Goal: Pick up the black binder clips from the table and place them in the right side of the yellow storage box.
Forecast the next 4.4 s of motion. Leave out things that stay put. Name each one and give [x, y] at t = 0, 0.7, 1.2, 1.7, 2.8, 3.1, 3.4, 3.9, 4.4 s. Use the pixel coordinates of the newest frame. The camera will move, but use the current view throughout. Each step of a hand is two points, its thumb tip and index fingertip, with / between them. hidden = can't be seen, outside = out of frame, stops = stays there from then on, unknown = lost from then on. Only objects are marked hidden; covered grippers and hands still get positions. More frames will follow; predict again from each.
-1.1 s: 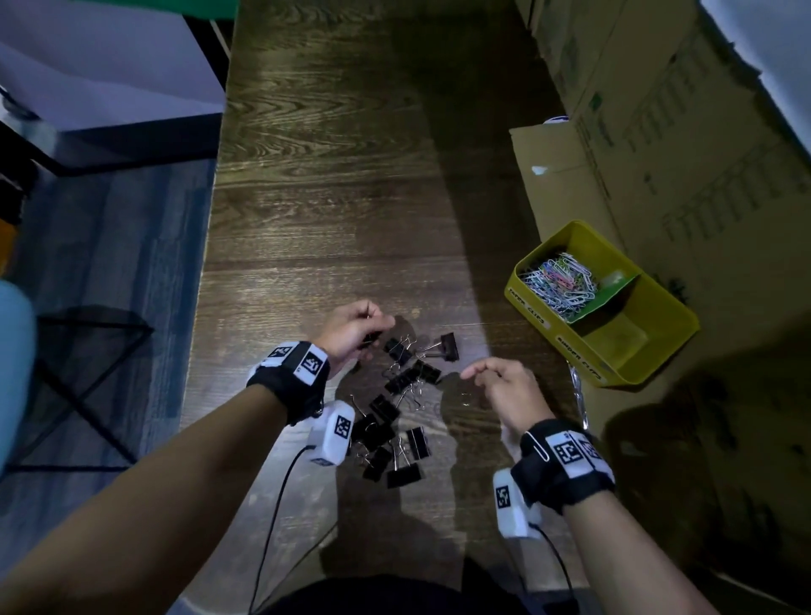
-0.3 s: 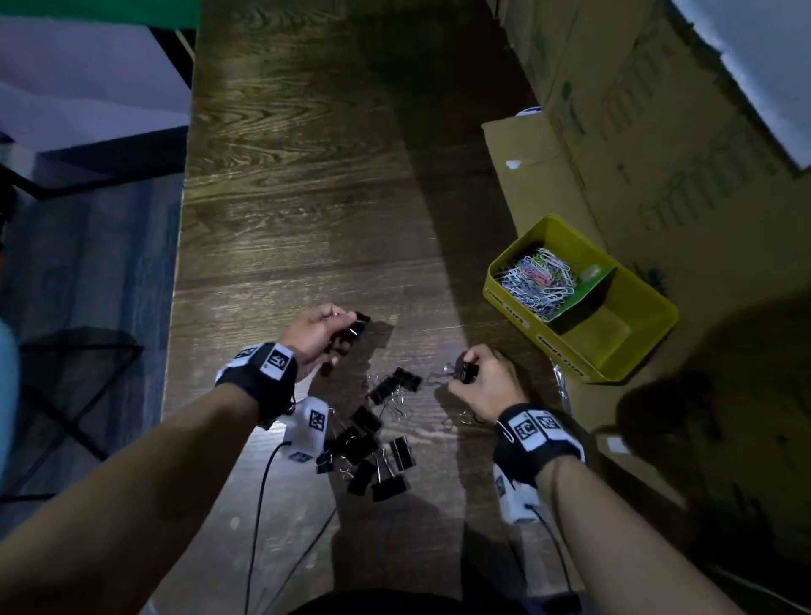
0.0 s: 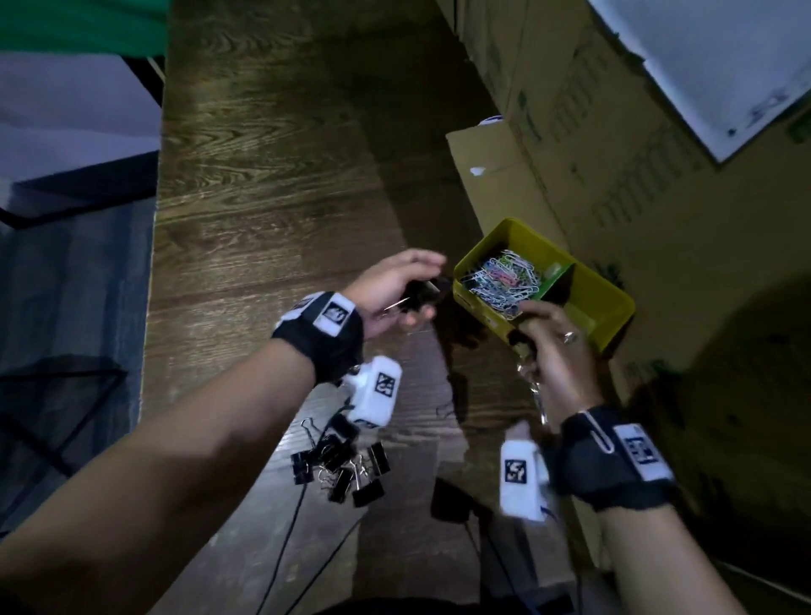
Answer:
yellow storage box: [542, 287] [543, 300] [447, 266] [338, 297] stops
black binder clip: [382, 386] [382, 386] [382, 386] [382, 386] [382, 386] [369, 390] [375, 395] [411, 373] [388, 288]
black binder clip: [356, 397] [356, 397] [356, 397] [356, 397] [409, 384] hidden hidden hidden hidden
black binder clip: [342, 428] [342, 428] [342, 428] [342, 428] [276, 402] [276, 418] [272, 411] [266, 398] [343, 276]
black binder clip: [325, 448] [325, 448] [325, 448] [325, 448] [325, 448] [325, 448] [322, 445] [260, 431] [350, 295]
left hand: [438, 271]/[445, 264] [549, 290]/[559, 290] [318, 380]/[344, 378] [322, 420]/[326, 404] [276, 393]/[287, 380] [301, 431]/[294, 419] [311, 462]/[318, 432] [268, 405]/[282, 386] [351, 243]/[364, 271]
right hand: [521, 326]/[515, 307] [593, 332]/[627, 306] [489, 314]/[503, 276] [421, 302]/[420, 295] [421, 393]/[408, 378] [343, 411]/[356, 366] [356, 414]/[363, 376] [393, 354]/[383, 356] [365, 254]/[367, 262]

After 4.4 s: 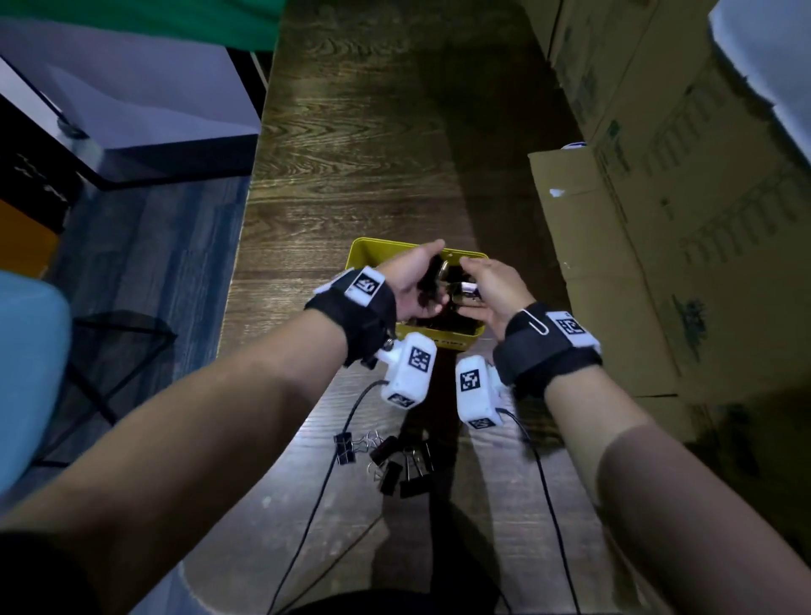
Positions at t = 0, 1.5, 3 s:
black binder clip: [424, 457] [461, 423] [531, 302]
black binder clip: [416, 486] [416, 486] [514, 278]
black binder clip: [384, 450] [384, 450] [462, 284]
black binder clip: [343, 448] [327, 421] hidden
left hand: [447, 242]/[454, 270] [329, 454]/[352, 425] [473, 296]/[472, 283]
right hand: [457, 255]/[455, 263] [450, 447]/[442, 433] [512, 260]/[506, 280]

